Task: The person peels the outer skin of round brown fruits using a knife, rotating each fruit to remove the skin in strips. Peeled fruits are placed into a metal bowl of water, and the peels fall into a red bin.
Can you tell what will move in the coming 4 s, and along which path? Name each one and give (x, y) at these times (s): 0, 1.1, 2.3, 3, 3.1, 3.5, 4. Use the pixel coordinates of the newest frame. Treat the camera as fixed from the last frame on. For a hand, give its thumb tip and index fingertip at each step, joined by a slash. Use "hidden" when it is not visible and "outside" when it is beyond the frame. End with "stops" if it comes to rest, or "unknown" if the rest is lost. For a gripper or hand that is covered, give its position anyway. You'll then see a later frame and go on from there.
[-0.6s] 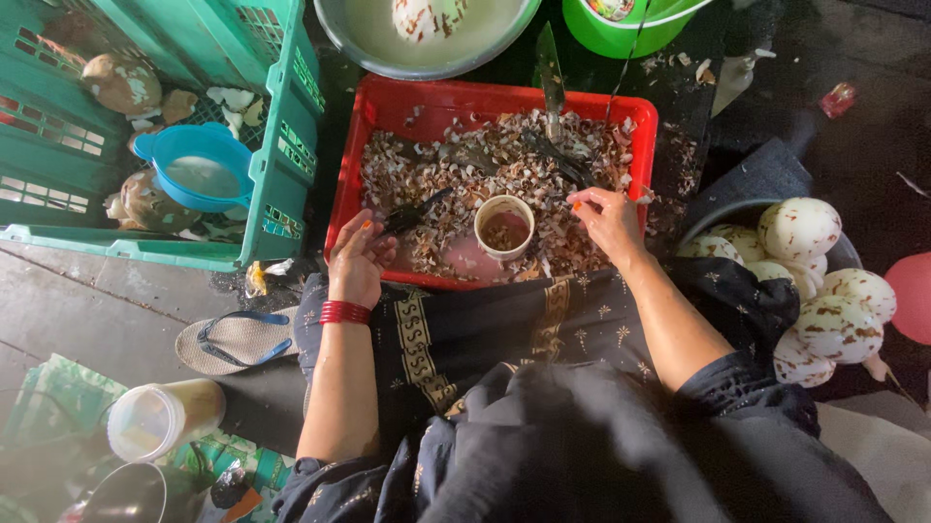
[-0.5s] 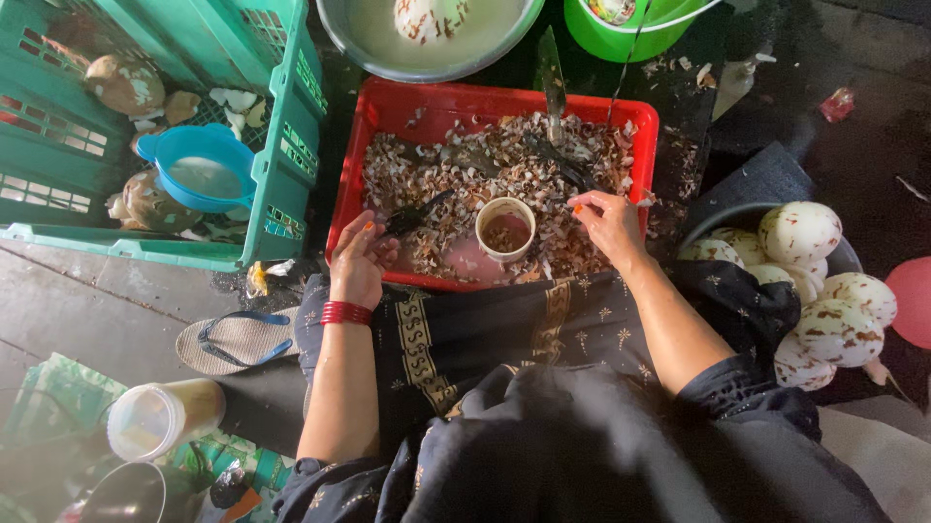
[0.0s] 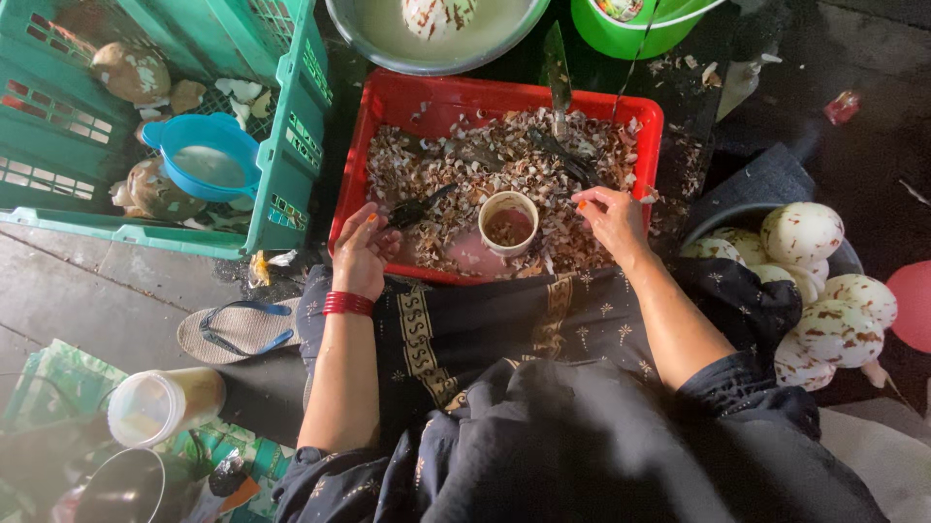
left hand: (369, 220)/(373, 205) (540, 246)/(509, 182) (535, 240)/(504, 181) stops
right hand: (579, 200)/(571, 193) (583, 168)/(586, 157) (574, 176)/(575, 160) (589, 172)/(583, 154) (588, 173)/(581, 156) (585, 174)/(576, 157) (592, 173)/(580, 156)

